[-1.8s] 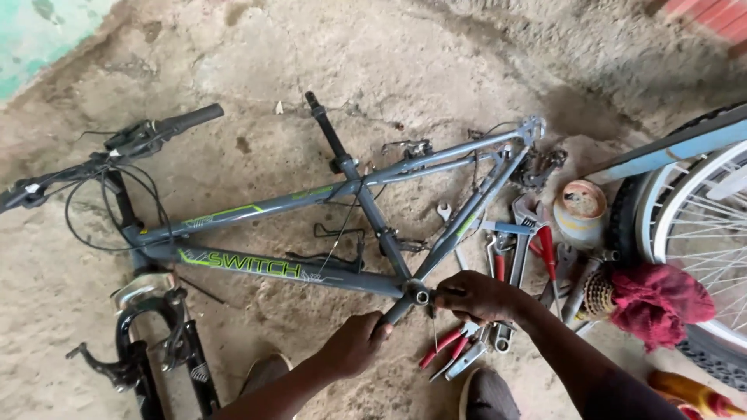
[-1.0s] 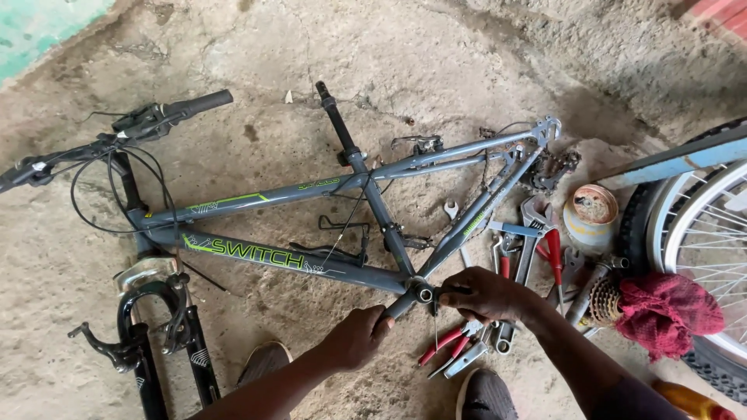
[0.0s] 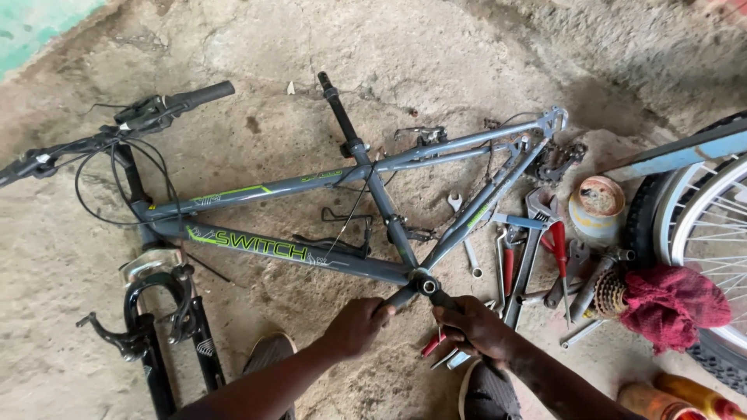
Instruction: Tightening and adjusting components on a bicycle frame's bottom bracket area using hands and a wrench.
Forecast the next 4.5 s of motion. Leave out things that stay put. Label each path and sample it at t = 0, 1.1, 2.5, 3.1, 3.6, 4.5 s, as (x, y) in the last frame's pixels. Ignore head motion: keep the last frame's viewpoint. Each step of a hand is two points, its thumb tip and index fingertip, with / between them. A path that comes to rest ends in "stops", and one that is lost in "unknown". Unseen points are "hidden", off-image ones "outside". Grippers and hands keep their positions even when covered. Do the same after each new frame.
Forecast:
black-handled socket wrench: (451, 307) (459, 288) (442, 258) (446, 258) (444, 302) (399, 282)
dark crank arm: (398, 300) (397, 295) (395, 294) (396, 289) (400, 295) (373, 315)
left hand: (391, 308)/(382, 329) (389, 308)/(382, 324) (389, 304)/(379, 322) (389, 296)/(377, 311) (398, 300)/(387, 318) (363, 295)/(373, 320)
right hand: (435, 312)/(444, 325) (444, 296)/(442, 297) (442, 287)/(450, 256) (439, 290)/(453, 259) (436, 305)/(440, 303) (369, 313)/(362, 283)

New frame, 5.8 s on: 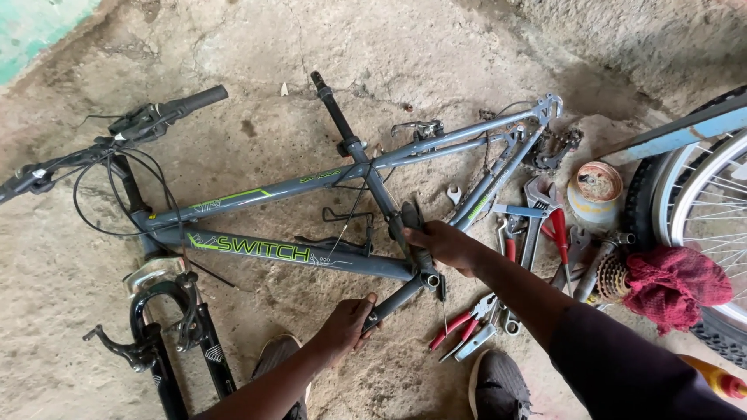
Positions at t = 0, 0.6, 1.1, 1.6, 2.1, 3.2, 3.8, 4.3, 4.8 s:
black-handled socket wrench: (420, 247) (441, 248) (430, 245) (460, 299) (406, 301) (413, 245) (459, 292) (454, 299) (448, 307)
dark crank arm: (394, 302) (403, 295) (405, 292) (403, 283) (394, 314) (398, 317) (411, 303) stops
left hand: (372, 295)/(378, 330) (393, 295)/(390, 285) (427, 291)/(421, 280) (391, 287)/(392, 276) (372, 300)/(404, 313) (393, 202)/(391, 198) (406, 312)/(409, 332) stops
right hand: (409, 232)/(413, 250) (437, 221)/(435, 221) (408, 220)/(415, 207) (471, 298)/(465, 306) (403, 310)/(388, 318) (409, 260)/(408, 261) (441, 298)/(445, 291) (434, 301)/(441, 303) (432, 300)/(439, 307)

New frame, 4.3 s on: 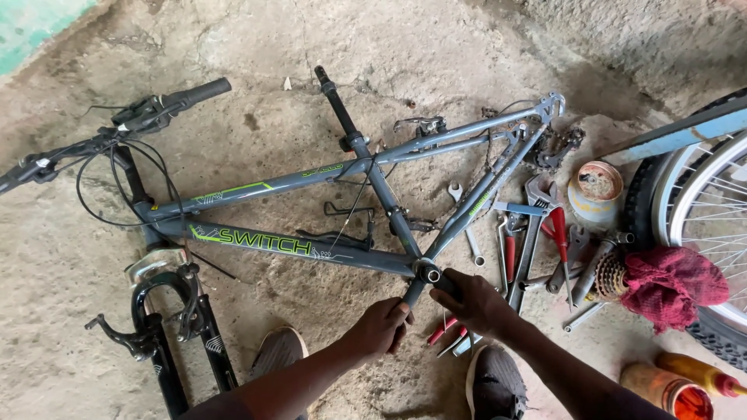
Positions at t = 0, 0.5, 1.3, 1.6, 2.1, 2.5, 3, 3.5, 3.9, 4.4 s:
black-handled socket wrench: (455, 293) (450, 301) (435, 306) (432, 305) (442, 304) (449, 300) (446, 308) (433, 302) (449, 305) (421, 309)
dark crank arm: (411, 299) (409, 297) (406, 297) (407, 296) (408, 297) (402, 300) (398, 302) (395, 287) (395, 300) (391, 299)
left hand: (407, 304)/(409, 326) (405, 304)/(408, 326) (402, 301)/(408, 327) (400, 302)/(409, 324) (400, 303)/(403, 327) (399, 305)/(404, 330) (399, 306)/(395, 344) (397, 291)/(378, 317) (399, 301)/(383, 331) (388, 297)/(389, 331)
right hand: (435, 295)/(442, 297) (434, 294)/(440, 301) (425, 291)/(424, 302) (422, 290)/(420, 304) (425, 292)/(428, 306) (432, 294)/(441, 303) (436, 298)/(436, 320) (428, 281)/(432, 313) (434, 291)/(442, 319) (424, 295)/(417, 317)

